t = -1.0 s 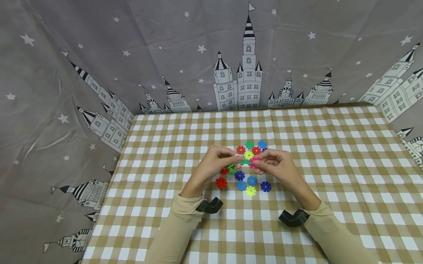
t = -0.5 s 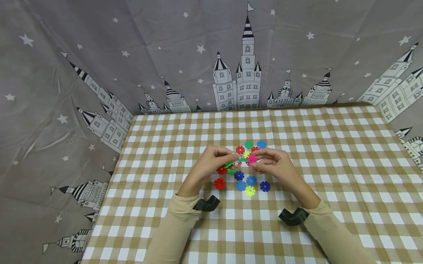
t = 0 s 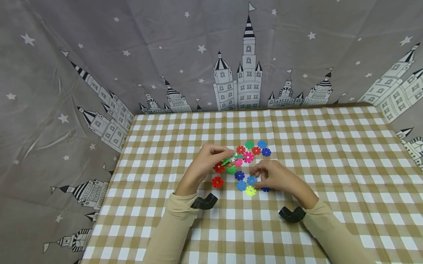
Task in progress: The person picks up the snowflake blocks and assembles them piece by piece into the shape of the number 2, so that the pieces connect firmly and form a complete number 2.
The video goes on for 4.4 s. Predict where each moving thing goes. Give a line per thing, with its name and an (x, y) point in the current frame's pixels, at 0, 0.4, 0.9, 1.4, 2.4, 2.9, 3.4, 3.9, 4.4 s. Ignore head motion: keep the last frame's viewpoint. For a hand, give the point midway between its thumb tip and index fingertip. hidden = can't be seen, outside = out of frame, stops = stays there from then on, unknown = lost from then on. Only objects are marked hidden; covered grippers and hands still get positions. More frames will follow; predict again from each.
multicolored snowflake block chain: (229, 162) (229, 162) (228, 161) (228, 160) (228, 174) (227, 175) stops
light blue snowflake block: (252, 180) (252, 180) (253, 168) (259, 156) (255, 163) (253, 166) stops
left hand: (226, 153) (227, 153) (226, 152) (226, 152) (236, 163) stops
right hand: (243, 181) (244, 180) (245, 168) (252, 157) (246, 164) (244, 167) stops

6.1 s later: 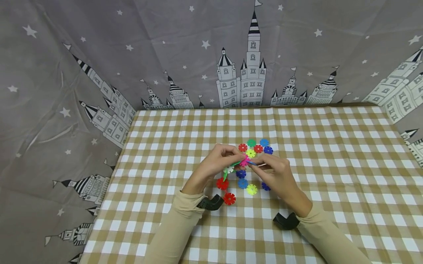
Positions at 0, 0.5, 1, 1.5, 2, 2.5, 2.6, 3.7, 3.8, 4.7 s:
multicolored snowflake block chain: (229, 173) (243, 152) (237, 153) (238, 155) (237, 161) (236, 175) (235, 174) (230, 162) (230, 164) (235, 167)
light blue snowflake block: (252, 164) (267, 153) (250, 172) (256, 170) (256, 175) (260, 178) (259, 173) hidden hidden (251, 152)
dark blue snowflake block: (266, 186) (266, 186) (266, 186) (266, 186) (266, 186) (266, 186) (266, 186) (266, 181) (261, 172) (261, 153)
left hand: (237, 160) (228, 148) (223, 146) (220, 139) (225, 144) (243, 167) (241, 163) (224, 144) (225, 144) (235, 150)
right hand: (242, 165) (257, 156) (249, 157) (250, 157) (248, 161) (246, 160) (249, 157) (256, 180) (253, 173) (253, 151)

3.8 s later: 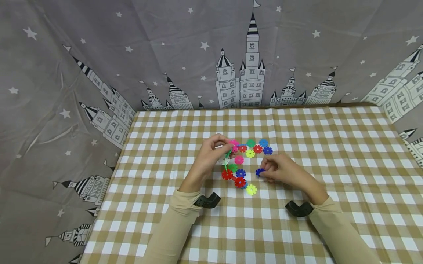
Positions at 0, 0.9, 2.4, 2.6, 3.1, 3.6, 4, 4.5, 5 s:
multicolored snowflake block chain: (229, 164) (235, 167) (234, 167) (232, 165) (230, 164) (231, 164) (230, 165) (237, 173) (237, 184)
light blue snowflake block: hidden (250, 153) (246, 153) (242, 151) (239, 148) (240, 148) (240, 149) (247, 157) (242, 168)
dark blue snowflake block: (260, 172) (260, 153) (255, 152) (251, 149) (248, 146) (248, 146) (249, 148) (256, 155) (250, 165)
yellow snowflake block: (252, 189) (252, 189) (252, 189) (252, 189) (252, 189) (253, 186) (263, 155) (262, 157) (255, 163)
left hand: (224, 145) (234, 150) (234, 152) (230, 149) (226, 147) (226, 147) (227, 148) (235, 155) (240, 163)
right hand: (252, 173) (252, 151) (247, 153) (243, 167) (244, 189) (245, 186) (251, 158) (252, 157) (245, 164)

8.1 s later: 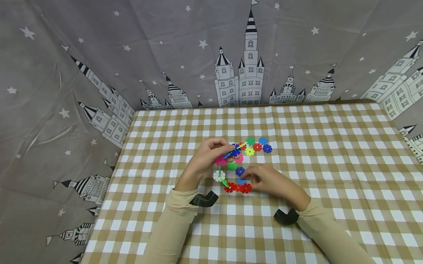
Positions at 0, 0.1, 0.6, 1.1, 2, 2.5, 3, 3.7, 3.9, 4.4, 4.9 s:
dark blue snowflake block: (235, 150) (235, 150) (237, 154) (239, 156) (238, 158) (237, 160) (238, 163) (237, 162) (236, 158) (235, 156) (234, 156)
yellow snowflake block: (242, 145) (242, 146) hidden hidden (247, 154) (246, 156) (247, 158) (244, 158) (244, 156) (243, 154) (242, 152)
light blue snowflake block: (242, 181) (242, 181) (240, 180) (240, 180) (260, 152) (257, 157) (256, 158) (253, 158) (252, 153) (251, 150) (250, 149)
left hand: (224, 149) (225, 149) (228, 151) (229, 153) (232, 155) (232, 155) (234, 156) (232, 156) (228, 154) (226, 152) (225, 151)
right hand: (239, 182) (238, 182) (233, 182) (230, 183) (253, 149) (250, 152) (248, 155) (245, 154) (247, 146) (234, 168) (234, 171)

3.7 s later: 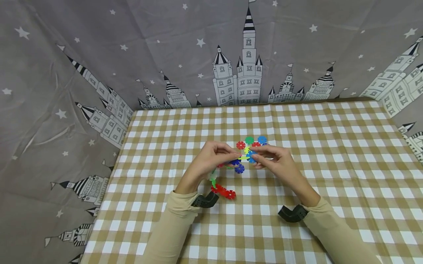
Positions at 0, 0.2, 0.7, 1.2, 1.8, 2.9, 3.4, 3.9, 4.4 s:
light blue snowflake block: (252, 157) (251, 152) (249, 149) (248, 149) (248, 152) (249, 156) stops
dark blue snowflake block: (239, 169) (239, 169) (239, 169) (242, 169) (261, 151) (260, 155) stops
right hand: (244, 153) (246, 145) (233, 168) (233, 170) (252, 154) (252, 157) stops

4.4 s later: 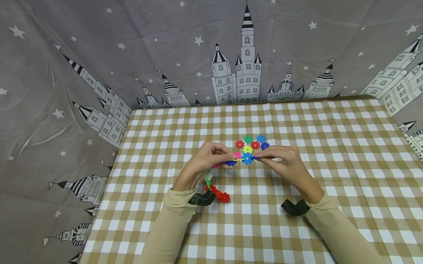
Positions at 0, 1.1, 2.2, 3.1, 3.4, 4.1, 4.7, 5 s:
multicolored snowflake block chain: (221, 168) (225, 170) (222, 166) (228, 171) (227, 175) (226, 175) (227, 179) (226, 181)
light blue snowflake block: hidden (224, 165) (221, 160) (227, 166) (228, 172) (226, 175) (224, 178) (223, 181)
dark blue snowflake block: (230, 163) (232, 162) (228, 157) (234, 163) (234, 167) (229, 168) (228, 172) (227, 175)
yellow snowflake block: (239, 160) (238, 157) (235, 151) (239, 156) (239, 161) (236, 165) (233, 169) (233, 172)
light blue snowflake block: (247, 158) (246, 153) (241, 146) (246, 150) (245, 155) (238, 156) (239, 162) (239, 164)
dark blue snowflake block: (257, 158) (255, 148) (249, 141) (253, 145) (251, 149) (245, 152) (245, 158) (244, 158)
pink snowflake block: (237, 155) hidden (241, 160) (258, 144) (258, 145) (253, 147) (251, 150) (250, 152)
left hand: (226, 158) (230, 154) (225, 150) (232, 154) (232, 156) (233, 159) (234, 164) (234, 166)
right hand: (249, 158) (248, 147) (230, 160) (249, 140) (246, 147) (244, 144) (243, 148) (242, 150)

